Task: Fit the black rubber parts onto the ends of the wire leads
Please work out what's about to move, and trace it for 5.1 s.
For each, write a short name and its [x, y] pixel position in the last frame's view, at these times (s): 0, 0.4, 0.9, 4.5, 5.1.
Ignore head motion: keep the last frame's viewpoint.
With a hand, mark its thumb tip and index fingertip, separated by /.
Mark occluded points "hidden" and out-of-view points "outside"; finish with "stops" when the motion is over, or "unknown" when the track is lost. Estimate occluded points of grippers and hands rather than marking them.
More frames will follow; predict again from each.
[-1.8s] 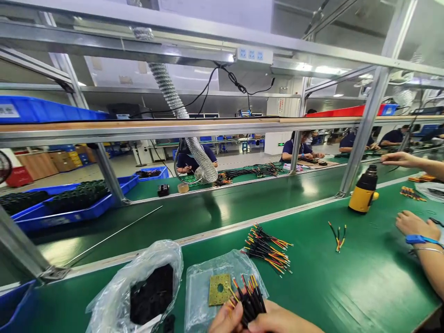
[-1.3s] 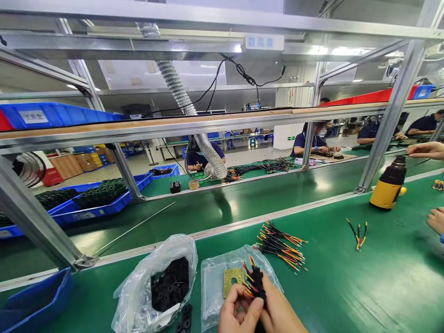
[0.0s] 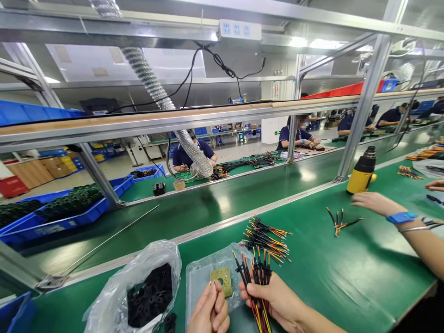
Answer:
bundle of wire leads with rubber parts: [259, 282] [255, 293] [249, 298] hidden hidden
bundle of black-sleeved wire leads: [218, 305] [212, 301] [213, 308] hidden [233, 310]
left hand: [218, 283]/[223, 288] [222, 281]/[225, 284] [232, 286]/[227, 283] unknown
right hand: [245, 287]/[244, 283] [240, 305]/[236, 301] [237, 299]/[238, 327] [247, 261]/[241, 252] [225, 328]/[218, 313]

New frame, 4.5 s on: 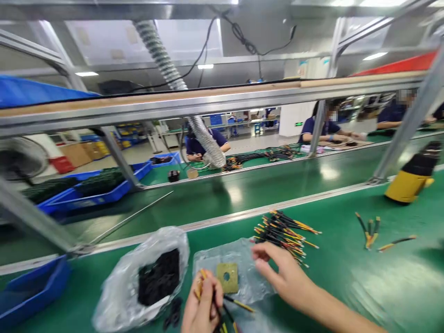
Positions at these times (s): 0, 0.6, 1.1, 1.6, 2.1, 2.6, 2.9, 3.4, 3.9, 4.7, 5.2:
bundle of black-sleeved wire leads: hidden [235, 310] [235, 308] [236, 270] [236, 272] [236, 275] [234, 261] [243, 260] [249, 265] [261, 272] [258, 279]
black rubber grommet: hidden hidden hidden hidden hidden hidden hidden hidden hidden [208, 275] [229, 278]
right hand: [254, 262]/[248, 251] [226, 324]/[220, 306] [229, 320]/[225, 295] [257, 275]/[239, 262] [245, 276]/[240, 268] [238, 278]/[244, 274] [240, 260]/[244, 258] [252, 266]/[243, 259] [243, 275]/[247, 282] [248, 279]/[245, 283] [249, 286]/[250, 297]

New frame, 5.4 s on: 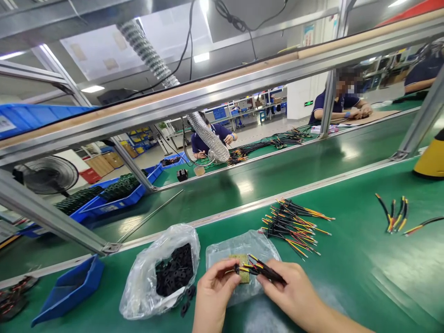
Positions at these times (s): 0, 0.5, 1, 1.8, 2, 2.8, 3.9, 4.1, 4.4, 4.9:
bundle of black-sleeved wire leads: [268, 272] [267, 281] [267, 280] [267, 259] [264, 267] [263, 263] [274, 266] [275, 279] [276, 292] [270, 305]
black rubber grommet: [237, 268] [238, 279] [253, 286] [257, 271] [256, 279] [254, 311] stops
black rubber grommet: hidden hidden hidden hidden hidden [206, 268] [239, 271] [240, 274] [243, 274] [248, 276]
black-sleeved wire lead: [253, 271] [257, 282] [255, 287] [262, 275] [261, 282] [267, 313] stops
black-sleeved wire lead: hidden hidden hidden hidden hidden hidden [258, 272] [260, 277] [262, 287] [259, 285]
left hand: [241, 274]/[235, 262] [237, 271]/[238, 264] [259, 295]/[250, 285] [235, 271]/[235, 261] [194, 284]/[198, 281] [213, 271]/[208, 264] [242, 276]/[239, 263] [244, 279]/[239, 267] [250, 286]/[245, 274] [250, 285]/[249, 280]
right hand: [261, 276]/[271, 290] [260, 287]/[261, 294] [255, 285]/[262, 303] [257, 263]/[260, 282] [256, 276]/[262, 293] [257, 270]/[263, 281] [260, 271]/[268, 279] [264, 283]/[271, 288] [264, 292]/[266, 293] [268, 290]/[259, 291]

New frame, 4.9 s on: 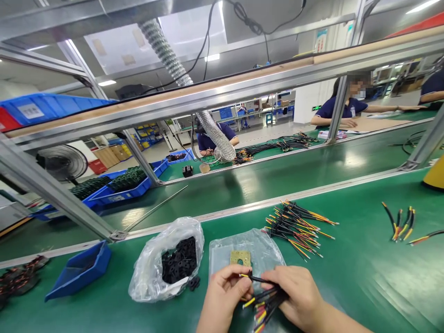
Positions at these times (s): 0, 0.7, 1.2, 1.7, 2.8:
bundle of black-sleeved wire leads: [271, 300] [271, 267] [273, 267] [274, 267] [277, 263]
black rubber grommet: [251, 270] [257, 273] [261, 272] [263, 270] [255, 287]
black-sleeved wire lead: [261, 279] [261, 274] [267, 275] [268, 272] [266, 290]
left hand: [253, 278]/[252, 274] [264, 277]/[262, 272] [261, 274]/[262, 266] [223, 273]/[231, 259] [240, 256]/[239, 253]
right hand: [269, 286]/[260, 285] [259, 268]/[266, 290] unknown

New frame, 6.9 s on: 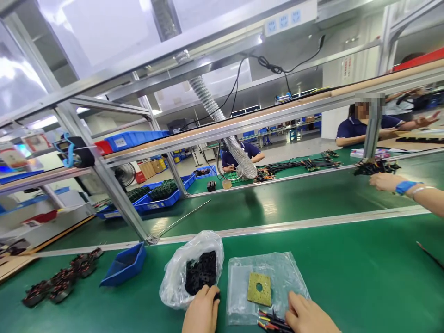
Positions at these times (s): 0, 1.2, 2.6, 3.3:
bundle of black-sleeved wire leads: [277, 323] [306, 299] [302, 328] [297, 304]
black rubber grommet: [217, 296] [260, 288] [280, 308] [277, 299]
left hand: [212, 296]/[220, 295] [259, 282]/[260, 278] [286, 316]/[279, 308] [285, 305]/[286, 307]
right hand: [294, 317]/[293, 325] [286, 297]/[289, 308] [286, 312]/outside [279, 298]/[283, 324]

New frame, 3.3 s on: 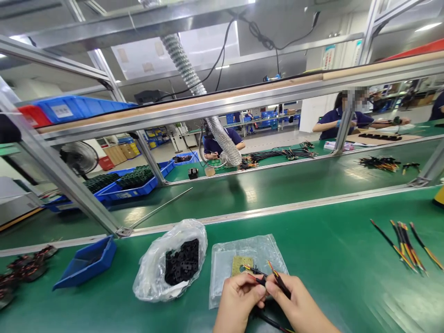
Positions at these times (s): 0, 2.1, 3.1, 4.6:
bundle of black-sleeved wire leads: [281, 284] [282, 280] [296, 294] [283, 279]
black rubber grommet: hidden hidden [248, 273] [258, 276]
right hand: [266, 281]/[267, 303] [272, 276]/[267, 283] [280, 290]/[263, 276] [266, 270]/[276, 300]

